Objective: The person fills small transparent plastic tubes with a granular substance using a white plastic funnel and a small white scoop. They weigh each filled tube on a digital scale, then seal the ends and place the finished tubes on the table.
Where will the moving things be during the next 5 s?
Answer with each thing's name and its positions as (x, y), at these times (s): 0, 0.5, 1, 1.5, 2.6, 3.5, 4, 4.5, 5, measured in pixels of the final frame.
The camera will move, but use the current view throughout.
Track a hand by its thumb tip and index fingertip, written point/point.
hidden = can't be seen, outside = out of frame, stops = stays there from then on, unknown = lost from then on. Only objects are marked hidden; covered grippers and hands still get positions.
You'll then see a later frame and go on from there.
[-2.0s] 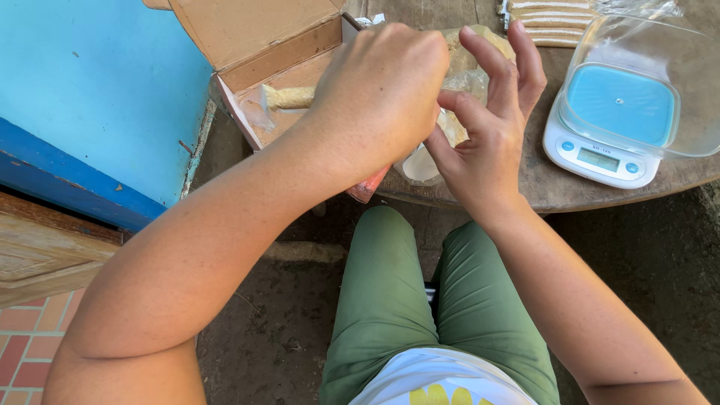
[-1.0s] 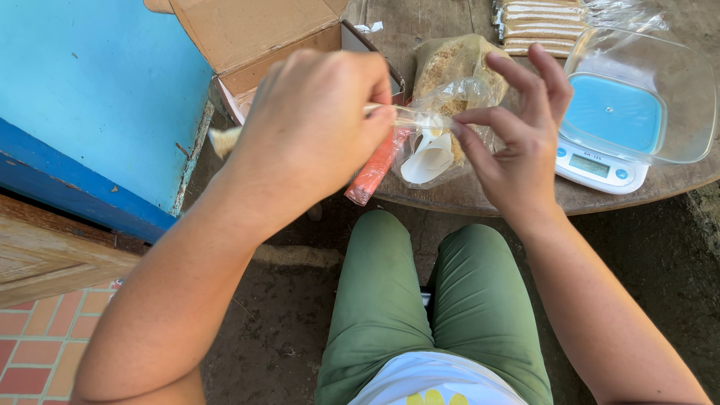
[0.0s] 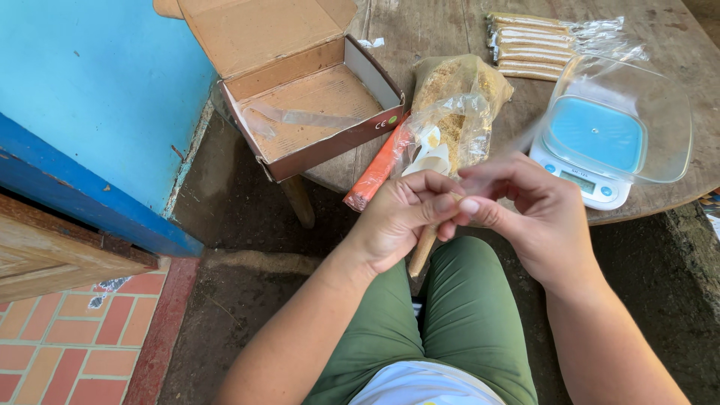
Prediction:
clear plastic tube with tan granules: (431, 233) (502, 220) (676, 163) (651, 141) (612, 149) (612, 149) (612, 149) (628, 135) (668, 101)
left hand: (446, 201)/(456, 195) (495, 223)/(504, 213) (610, 169)/(610, 158) (595, 120)/(602, 126) (556, 194)/(586, 145) (550, 211)/(565, 145) (545, 213)/(561, 148) (552, 205)/(559, 139) (666, 132)/(655, 66)
right hand: (470, 205)/(468, 177) (632, 147)/(635, 138) outside outside (602, 236)/(708, 197) (615, 210)/(703, 181) (644, 185)/(691, 160) (708, 112)/(703, 117) outside

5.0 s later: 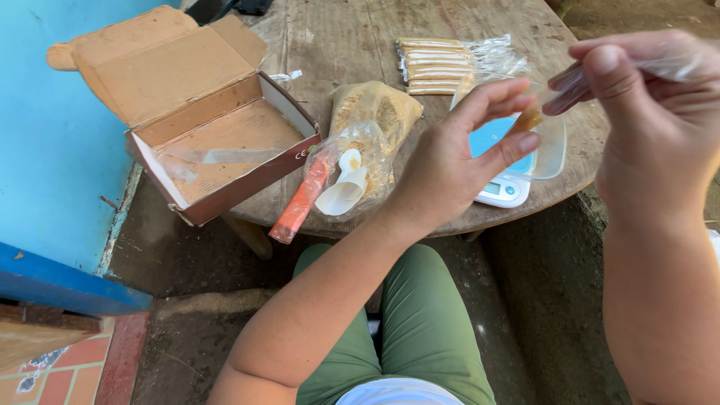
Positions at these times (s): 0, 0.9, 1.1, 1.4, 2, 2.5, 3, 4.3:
clear plastic tube with tan granules: (529, 118) (388, 167) (350, 175) (307, 154) (188, 149) (192, 138) (196, 148) (163, 169)
left hand: (534, 144)/(522, 87) (380, 182)/(381, 165) (347, 185)/(345, 173) (305, 162)/(297, 153) (308, 157)/(288, 169) (307, 151)/(296, 145) (316, 152)/(307, 143) (308, 151)/(286, 176)
right hand: (602, 69)/(588, 74) (488, 124)/(501, 135) (444, 151)/(457, 149) (386, 155)/(393, 150) (358, 164)/(363, 156) (359, 172)/(355, 151) (339, 182)/(343, 145) (355, 165)/(358, 152)

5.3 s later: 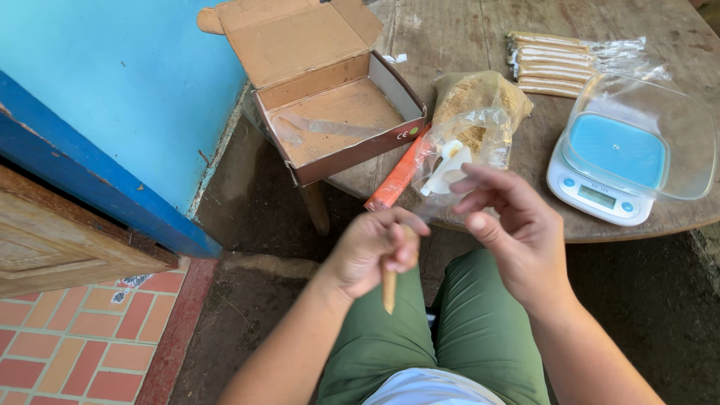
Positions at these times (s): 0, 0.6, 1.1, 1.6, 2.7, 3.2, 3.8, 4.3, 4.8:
clear plastic tube with tan granules: (391, 264) (463, 237) (573, 231) outside (631, 174) (647, 157) (647, 157) (647, 157) (646, 163)
left hand: (399, 229)/(421, 232) (465, 255)/(471, 250) (493, 244)/(497, 246) (653, 116)/(639, 119) (620, 124)/(617, 110) (614, 205)/(629, 148) (585, 216)/(596, 155) (585, 215)/(594, 150) (589, 219)/(596, 153)
right hand: (470, 217)/(469, 171) (484, 218)/(476, 209) (704, 195)/(687, 201) outside (712, 202)/outside (625, 241)/outside (602, 237)/(711, 201) (633, 223)/outside (667, 197)/outside

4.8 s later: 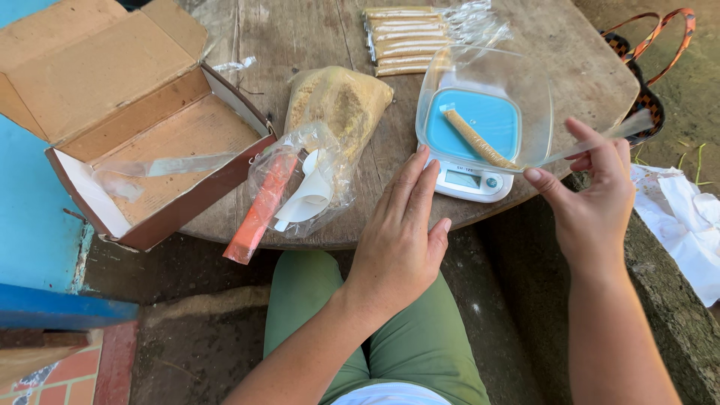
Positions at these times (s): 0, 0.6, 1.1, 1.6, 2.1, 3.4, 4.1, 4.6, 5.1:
clear plastic tube with tan granules: (489, 151) (495, 135) (404, 157) (371, 208) (385, 177) (392, 182) (391, 187) (395, 179) (407, 130)
left hand: (447, 226)/(429, 161) (459, 194)/(427, 119) (416, 113)/(404, 110) (383, 26)/(383, 30) (438, 26)/(428, 35) (432, 80)/(422, 81) (434, 78)/(423, 83) (445, 57)/(432, 71) unknown
right hand: (524, 174)/(566, 134) (530, 93)/(529, 103) (415, 155)/(432, 138) (372, 213)/(380, 185) (386, 175)/(388, 152) (395, 168)/(400, 144) (402, 191)/(447, 99) (393, 172)/(414, 118) (387, 176)/(391, 160)

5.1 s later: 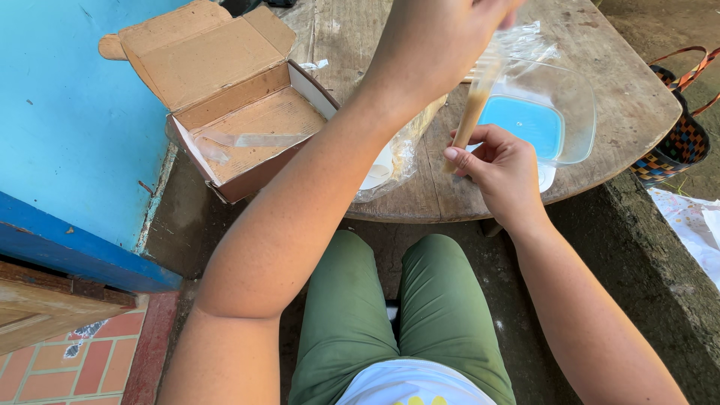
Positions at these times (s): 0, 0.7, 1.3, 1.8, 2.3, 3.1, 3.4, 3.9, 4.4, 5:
clear plastic tube with tan granules: (474, 109) (467, 119) (465, 142) (478, 114) (468, 144) (477, 110) (463, 148) (467, 118) (461, 146) (466, 193)
right hand: (448, 151)/(452, 140) (444, 157)/(448, 147) (453, 150)/(455, 144) (452, 155)/(455, 146) (458, 150)/(461, 145) (451, 160)/(452, 152) (456, 155)/(457, 148) (446, 162)/(447, 153) (453, 155)/(452, 148) (476, 179)/(474, 168)

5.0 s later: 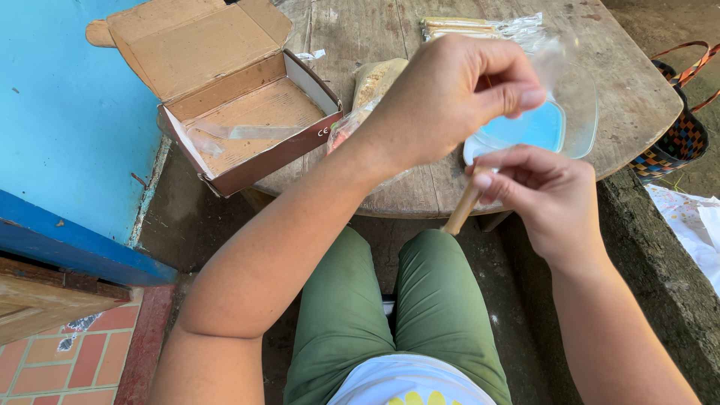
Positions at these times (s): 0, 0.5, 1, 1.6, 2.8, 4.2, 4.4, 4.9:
clear plastic tube with tan granules: (471, 191) (459, 250) (453, 271) (450, 275) (461, 271) (446, 284) (472, 244) (464, 241)
left hand: (538, 98)/(529, 102) (512, 191)/(509, 189) (461, 254)/(471, 238) (456, 233)/(467, 234) (429, 202)/(436, 200) (457, 243)/(458, 231) (465, 255)/(454, 238) (456, 243)/(449, 237)
right hand: (482, 177)/(480, 164) (464, 241)/(459, 238) (458, 261)/(448, 258) (447, 276)/(444, 272) (465, 249)/(465, 241) (470, 248)/(465, 238) (480, 238)/(480, 229) (472, 236)/(461, 230)

